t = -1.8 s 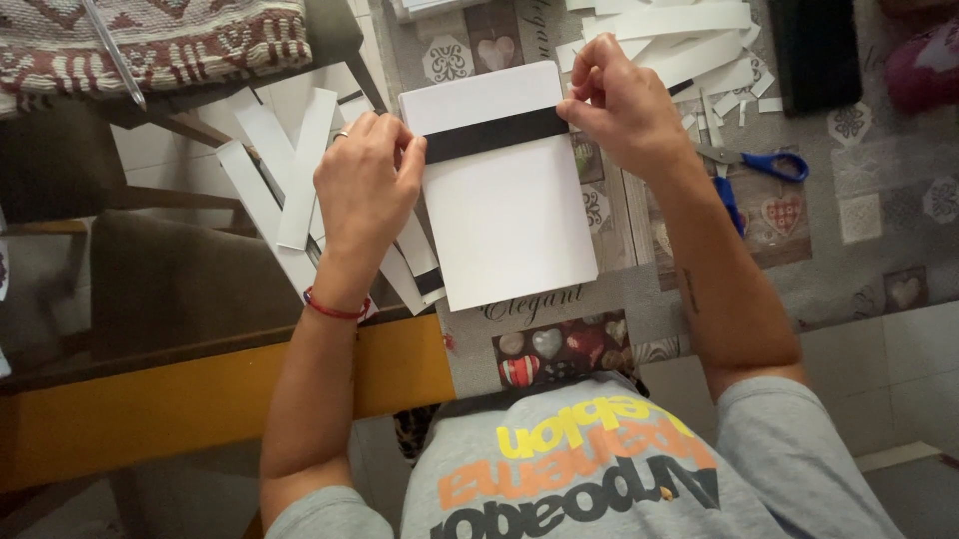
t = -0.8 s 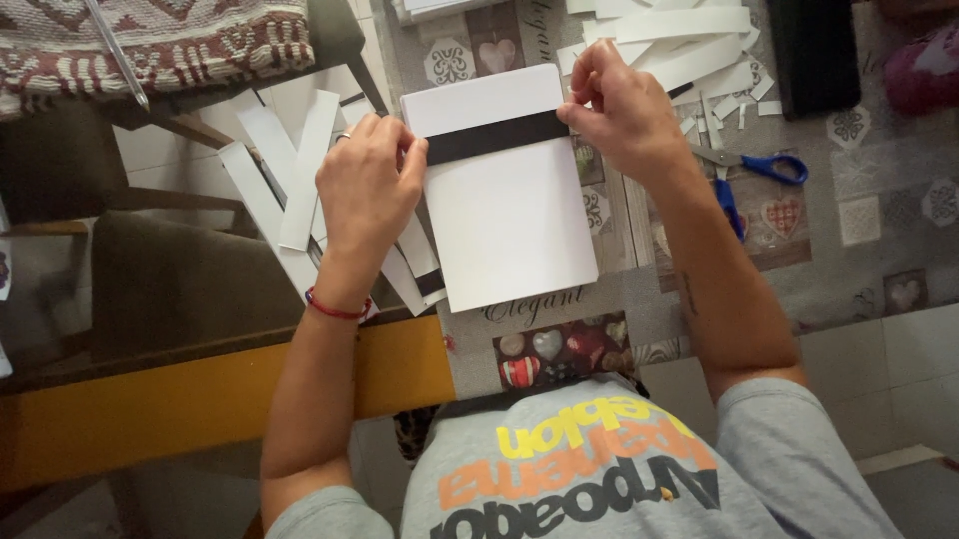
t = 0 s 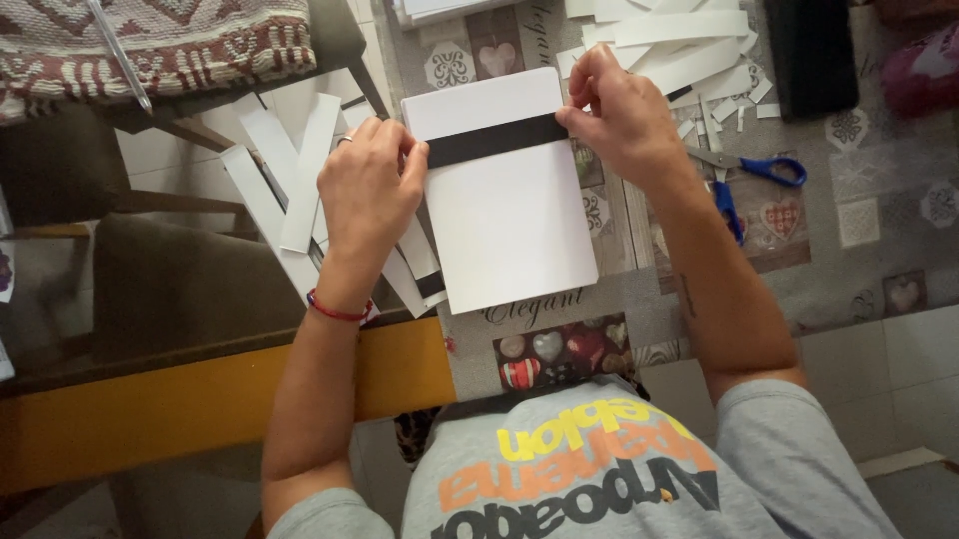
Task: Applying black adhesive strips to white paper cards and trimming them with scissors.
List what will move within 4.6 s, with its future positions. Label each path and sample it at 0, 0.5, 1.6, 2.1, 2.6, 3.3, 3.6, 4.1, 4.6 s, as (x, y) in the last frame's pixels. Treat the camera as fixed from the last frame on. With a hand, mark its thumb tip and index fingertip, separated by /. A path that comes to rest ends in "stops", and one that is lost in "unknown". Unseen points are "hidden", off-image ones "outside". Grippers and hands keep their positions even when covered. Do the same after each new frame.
left hand: (416, 143)/(407, 158) (419, 145)/(408, 157) (424, 142)/(404, 155) (423, 144)/(408, 156) (424, 143)/(410, 151) (426, 150)/(403, 119) (428, 159)/(399, 101) (396, 146)/(408, 97) (389, 144)/(406, 101)
right hand: (562, 114)/(576, 95) (559, 114)/(575, 93) (435, 242)/(437, 149) (504, 210)/(531, 122) (445, 220)/(472, 124) (513, 200)/(548, 114) (515, 220)/(547, 129) (517, 312)/(505, 217) (522, 313)/(506, 233)

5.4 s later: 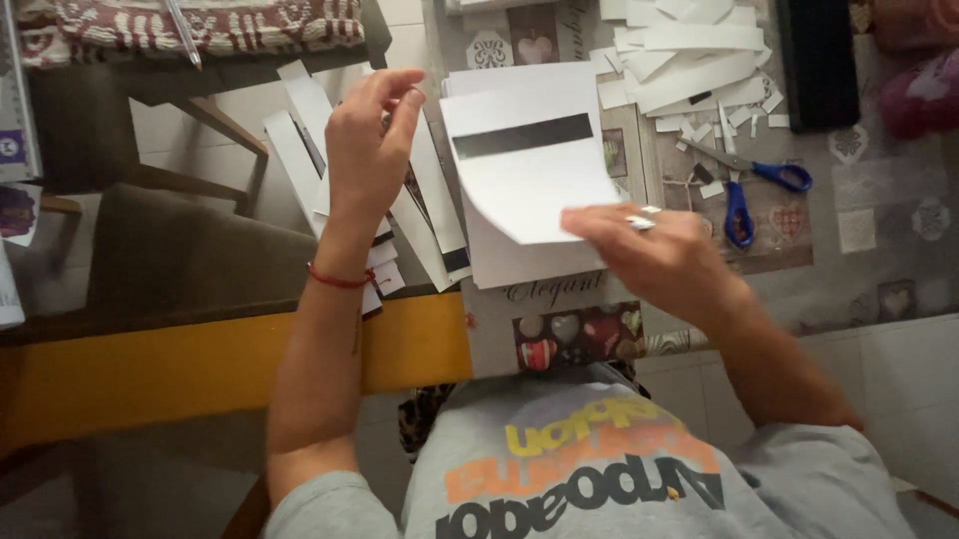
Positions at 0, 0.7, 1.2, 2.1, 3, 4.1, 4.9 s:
white paper card: (529, 169) outside outside outside stops
black adhesive strip: hidden hidden (422, 170) (432, 191) (527, 109) (533, 118) (541, 119)
left hand: (418, 93)/(424, 80) (387, 78)/(390, 62) (384, 82)/(388, 67) (369, 78)/(371, 60) (418, 83)/(417, 54) (483, 159)/(469, 72) (483, 162)/(479, 99)
right hand: (588, 233)/(571, 222) outside outside (421, 179)/(407, 104) (600, 47)/(605, 39) (595, 106)/(600, 91) (602, 109)/(605, 118)

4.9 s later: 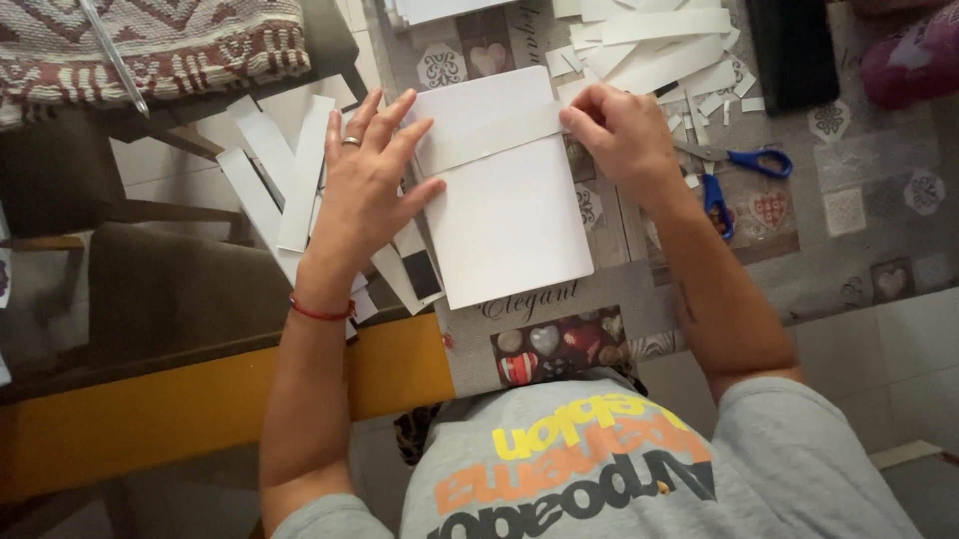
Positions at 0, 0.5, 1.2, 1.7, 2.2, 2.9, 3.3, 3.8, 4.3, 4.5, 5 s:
black adhesive strip: (493, 138) (494, 139) (498, 139) (587, 104) (622, 116) (647, 96) (656, 99) stops
blue-handled scissors: (716, 162) (716, 162) (716, 162) (716, 162) (727, 176) (743, 178) (690, 188) (695, 184) (694, 189) (701, 188) (718, 187)
left hand: (442, 184)/(429, 122) (442, 185)/(420, 110) (467, 166)/(453, 111) (566, 108)/(543, 119) (608, 128)/(588, 120) (630, 128)/(610, 129) (644, 137)/(618, 146) stops
right hand: (562, 116)/(567, 124) (564, 117)/(571, 133) (566, 120)/(571, 135) (670, 99)/(673, 91) (739, 215)/(752, 169) (705, 234)/(713, 202) (644, 253)/(656, 215) (650, 247)/(654, 214) (643, 249)/(653, 226) (646, 245)/(655, 227) (650, 232)/(665, 221)

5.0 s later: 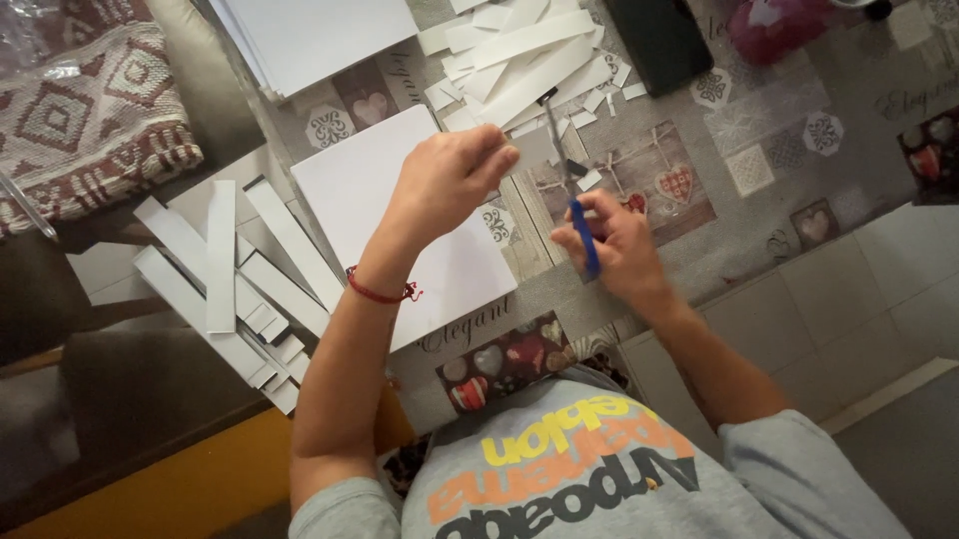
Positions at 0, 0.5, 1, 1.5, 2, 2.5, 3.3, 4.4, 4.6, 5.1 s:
black adhesive strip: (502, 118) (499, 140) (399, 208) (316, 213) (286, 201) (279, 203) (286, 197) stops
blue-handled scissors: (571, 189) (612, 150) (566, 177) stops
left hand: (515, 151)/(503, 165) (494, 145)/(491, 148) (408, 185)/(411, 177) (349, 233)/(318, 197) (336, 263)/(285, 188) (356, 266)/(270, 183) (364, 273)/(281, 182) (365, 275)/(289, 185) stops
right hand: (550, 235)/(564, 221) (633, 194)/(659, 148) (551, 153)/(554, 121) (304, 201)/(292, 183) (301, 213)/(273, 197) (288, 212)/(267, 195) (295, 204)/(284, 193) (303, 209)/(289, 191) (307, 215)/(292, 197) (303, 208)/(293, 193)

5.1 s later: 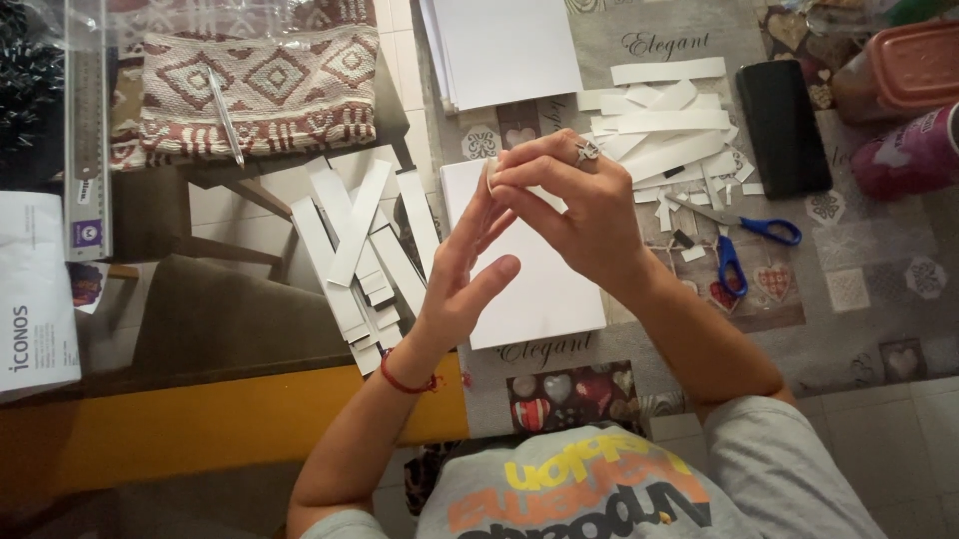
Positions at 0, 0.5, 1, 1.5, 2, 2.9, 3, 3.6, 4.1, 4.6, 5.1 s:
left hand: (519, 263)/(488, 170) (520, 263)/(491, 172) (517, 260)/(482, 166) (523, 258)/(486, 165) (525, 265)/(485, 169) (521, 265)/(489, 171) (523, 265)/(489, 171) (525, 262)/(488, 167) (535, 259)/(489, 168) (526, 255)/(483, 164) (538, 253)/(493, 173)

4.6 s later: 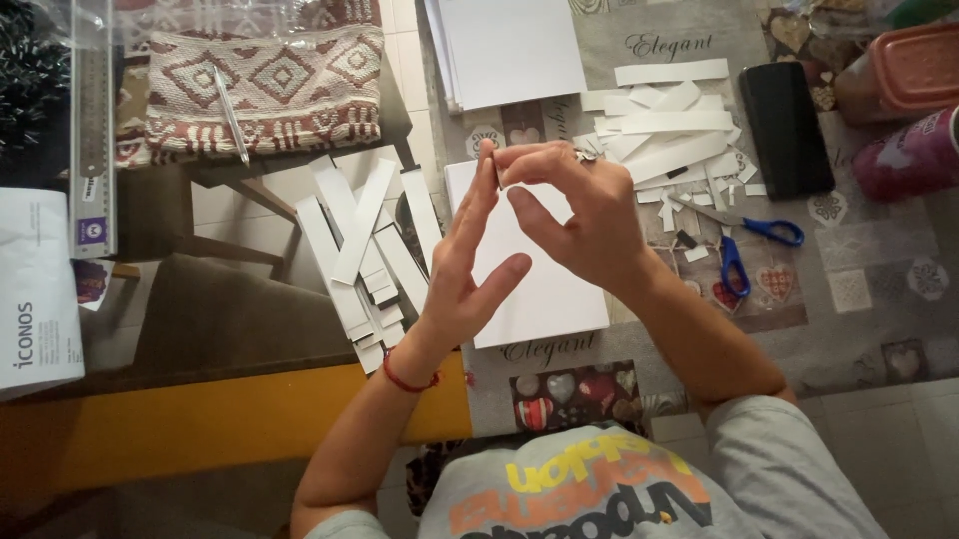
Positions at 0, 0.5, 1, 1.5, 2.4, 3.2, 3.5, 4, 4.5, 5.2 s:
black adhesive strip: (496, 175) (498, 168) (487, 204) (495, 217) (510, 196) (496, 190) (494, 193) (508, 193) (530, 176) (530, 200)
white backing paper strip: hidden hidden hidden (516, 201) (661, 162) (688, 146) stops
left hand: (532, 253)/(491, 162) (544, 251)/(500, 171) (483, 221)/(480, 194) (483, 223)/(484, 223) (451, 206)/(459, 210) (443, 208)/(454, 212) (446, 209)/(456, 213) (450, 213)/(462, 212) (459, 205)/(478, 198) (466, 203)/(472, 198)
right hand: (513, 189)/(504, 181) (515, 192)/(514, 185) (497, 205)/(494, 214) (517, 210)/(517, 209) (677, 158)/(686, 122) (521, 241)/(568, 179) (556, 193)/(574, 175) (567, 182)/(572, 176) (620, 164)/(623, 166) (595, 182)/(594, 179)

